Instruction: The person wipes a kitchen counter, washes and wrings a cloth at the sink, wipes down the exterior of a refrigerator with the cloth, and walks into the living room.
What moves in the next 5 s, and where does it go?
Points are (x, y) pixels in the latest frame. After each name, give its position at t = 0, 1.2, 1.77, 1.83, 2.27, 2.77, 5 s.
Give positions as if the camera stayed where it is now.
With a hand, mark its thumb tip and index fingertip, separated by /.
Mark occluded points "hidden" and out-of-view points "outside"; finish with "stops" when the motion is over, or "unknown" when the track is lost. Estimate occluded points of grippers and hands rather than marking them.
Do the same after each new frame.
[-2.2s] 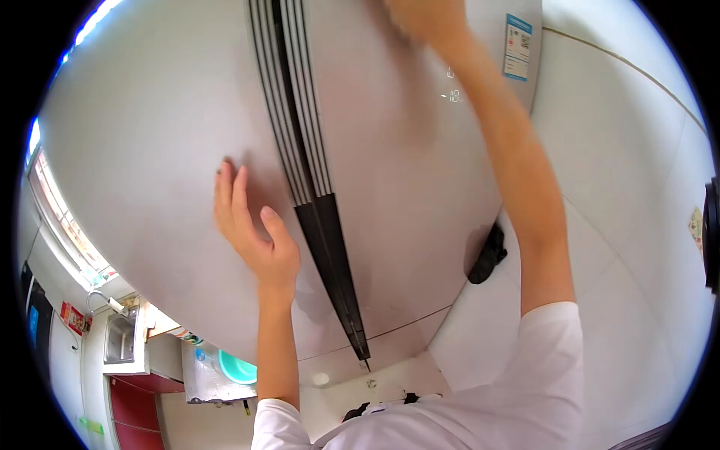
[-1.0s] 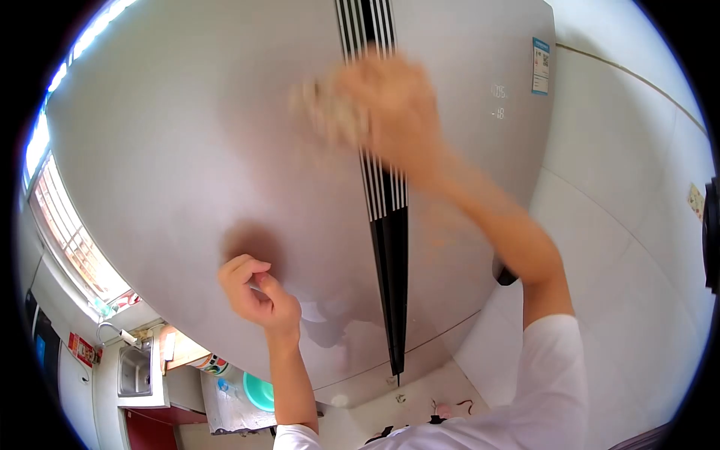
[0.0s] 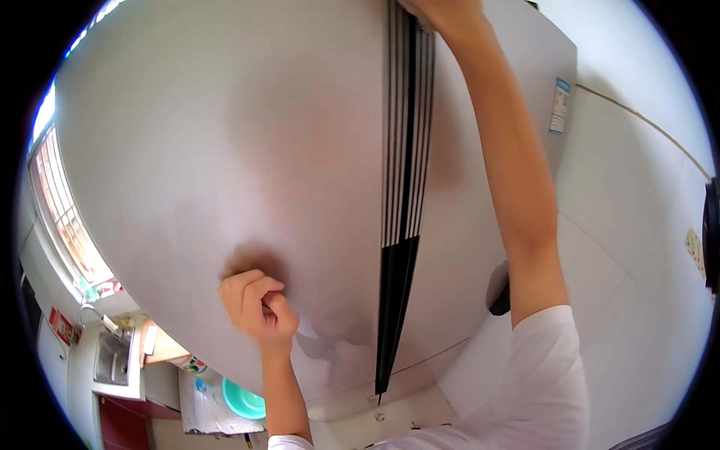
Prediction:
beige cloth: (419, 16) (166, 256) (135, 288) (92, 188) (200, 338) hidden (320, 305)
left hand: (271, 291)/(275, 285) (171, 376)/(170, 377) (156, 408)/(158, 408) (160, 412)/(159, 412) (161, 428)/(161, 428) (150, 444)/(147, 441) (186, 292)/(156, 265)
right hand: outside (185, 229)/(172, 205) (137, 261)/(127, 250) (95, 190)/(92, 170) (189, 355)/(179, 352) (128, 295)/(122, 282) (331, 314)/(324, 315)

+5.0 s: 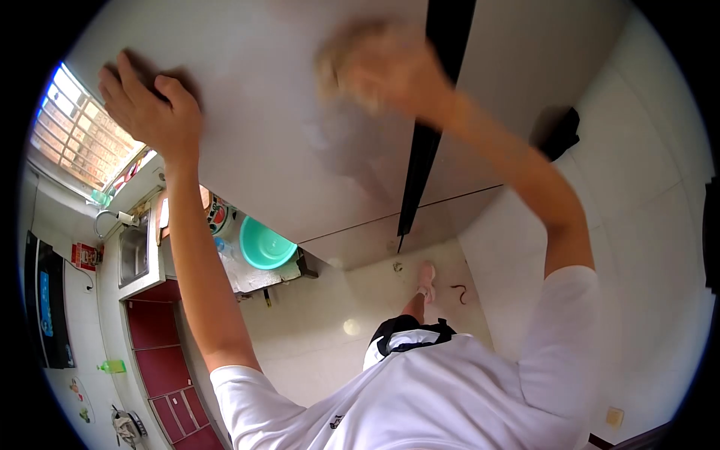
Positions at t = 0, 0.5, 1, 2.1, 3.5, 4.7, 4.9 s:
beige cloth: (341, 65) (361, 182) (240, 82) (425, 280) (429, 262) (617, 49) (616, 80)
left hand: (162, 72)/(128, 51) (160, 71)/(127, 53) (148, 79)/(112, 60) (218, 123)/(187, 85) (434, 277)/(423, 259) (583, 43)/(570, 28) (587, 74)/(590, 68)
right hand: (355, 78)/(346, 77) (367, 168)/(365, 164) (260, 90)/(233, 79) (438, 251)/(420, 250) (448, 257)/(433, 251) (651, 68)/(633, 32) (657, 101)/(638, 54)

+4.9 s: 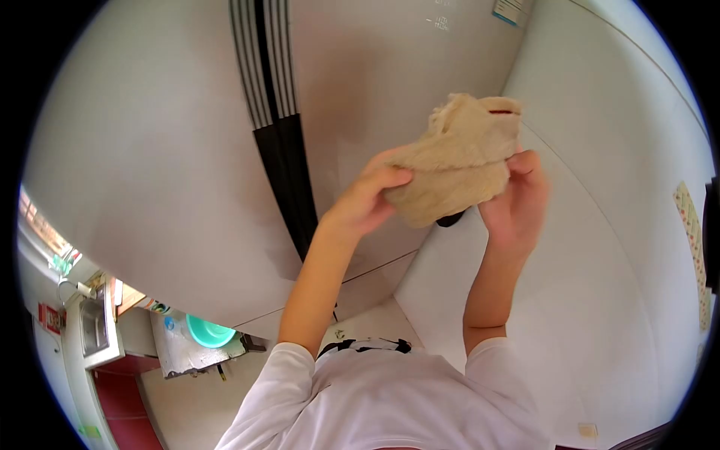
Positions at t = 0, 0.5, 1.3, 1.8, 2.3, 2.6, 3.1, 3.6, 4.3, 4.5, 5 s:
beige cloth: (456, 157) (420, 216) (358, 56) (355, 46) (285, 82) (278, 93) (277, 133) (347, 95) (359, 95) (361, 99) (365, 103)
left hand: (409, 170)/(433, 149) (398, 214)/(408, 177) (242, 194)/(241, 160) (170, 210)/(172, 196) (165, 196)/(174, 187) (174, 200)/(183, 192) (178, 213)/(185, 205) (361, 275)/(363, 280) (378, 285)/(375, 290) stops
right hand: (518, 160)/(494, 107) (462, 210)/(438, 192) (349, 82)/(366, 43) (339, 39)/(381, 4) (276, 75)/(282, 55) (275, 93)/(267, 82) (280, 118)/(272, 112) (339, 79)/(352, 69) (349, 80)/(362, 70) (355, 83)/(367, 74) (357, 92)/(367, 80)

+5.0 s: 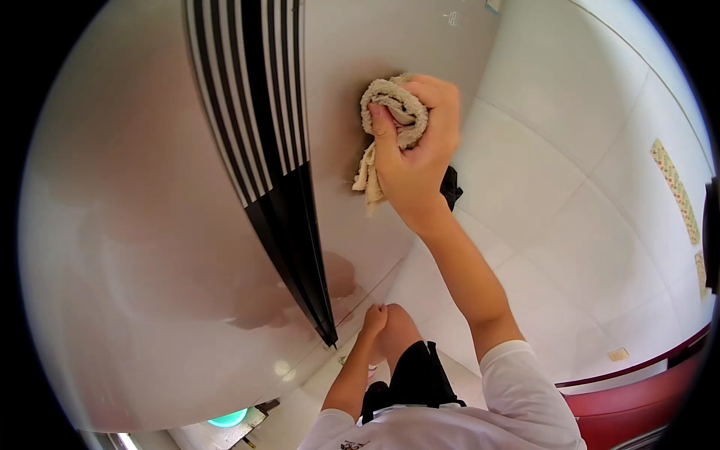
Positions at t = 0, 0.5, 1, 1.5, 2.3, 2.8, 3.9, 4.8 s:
beige cloth: (389, 124) (391, 136) (367, 84) (433, 92) (411, 193) (469, 103) (481, 54) (474, 62)
left hand: (384, 304)/(380, 309) (389, 308)/(383, 310) (433, 347)/(435, 327) (219, 27)/(219, 39) (208, 44)/(220, 53) (211, 45)/(222, 56) (217, 34)/(220, 49) (215, 32)/(216, 49)
right hand: (370, 108)/(392, 90) (372, 123)/(394, 104) (333, 36)/(365, 14) (429, 6)/outside (400, 191)/(402, 185) (477, 74)/(482, 69) (489, 31)/(497, 29) (485, 34)/(495, 32)

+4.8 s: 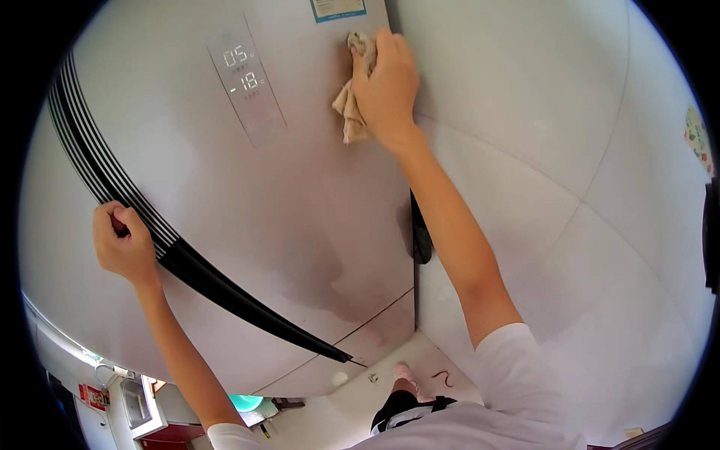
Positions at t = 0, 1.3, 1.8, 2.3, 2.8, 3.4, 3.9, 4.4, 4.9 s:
beige cloth: (353, 90) (362, 89) (373, 64) (377, 64) (376, 65) (369, 53) (362, 90) (379, 78) (370, 82)
right hand: (355, 51)/(368, 42) (366, 55)/(375, 42) (378, 16)/(386, 8) (380, 26)/(385, 10) (383, 23)/(392, 12) outside (366, 44)/(371, 31) (376, 30)/(382, 25) (365, 28)/(372, 21)

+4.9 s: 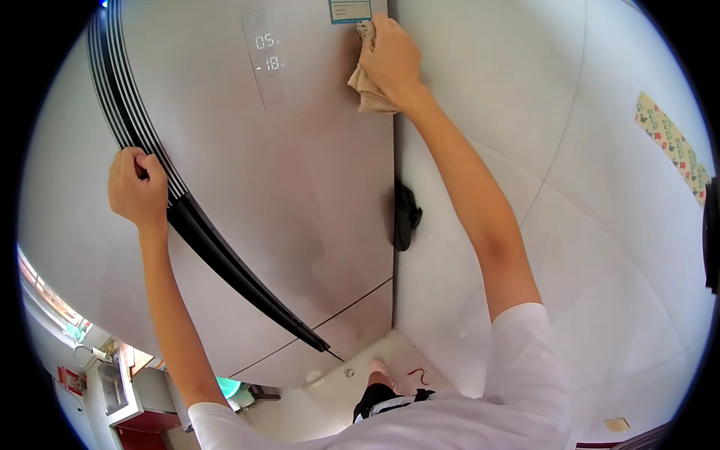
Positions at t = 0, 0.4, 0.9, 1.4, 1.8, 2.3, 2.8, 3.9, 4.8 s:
beige cloth: (368, 79) (377, 62) (392, 117) (382, 91) (382, 90) (379, 104) (388, 99) (392, 84) (371, 76)
right hand: (370, 35)/(375, 30) (387, 25)/(393, 21) (395, 84)/(402, 83) (393, 52)/(397, 52) (390, 50)/(396, 49) (387, 57)/(393, 55) (391, 58)/(401, 57) (389, 43)/(397, 34) (368, 37)/(375, 32)

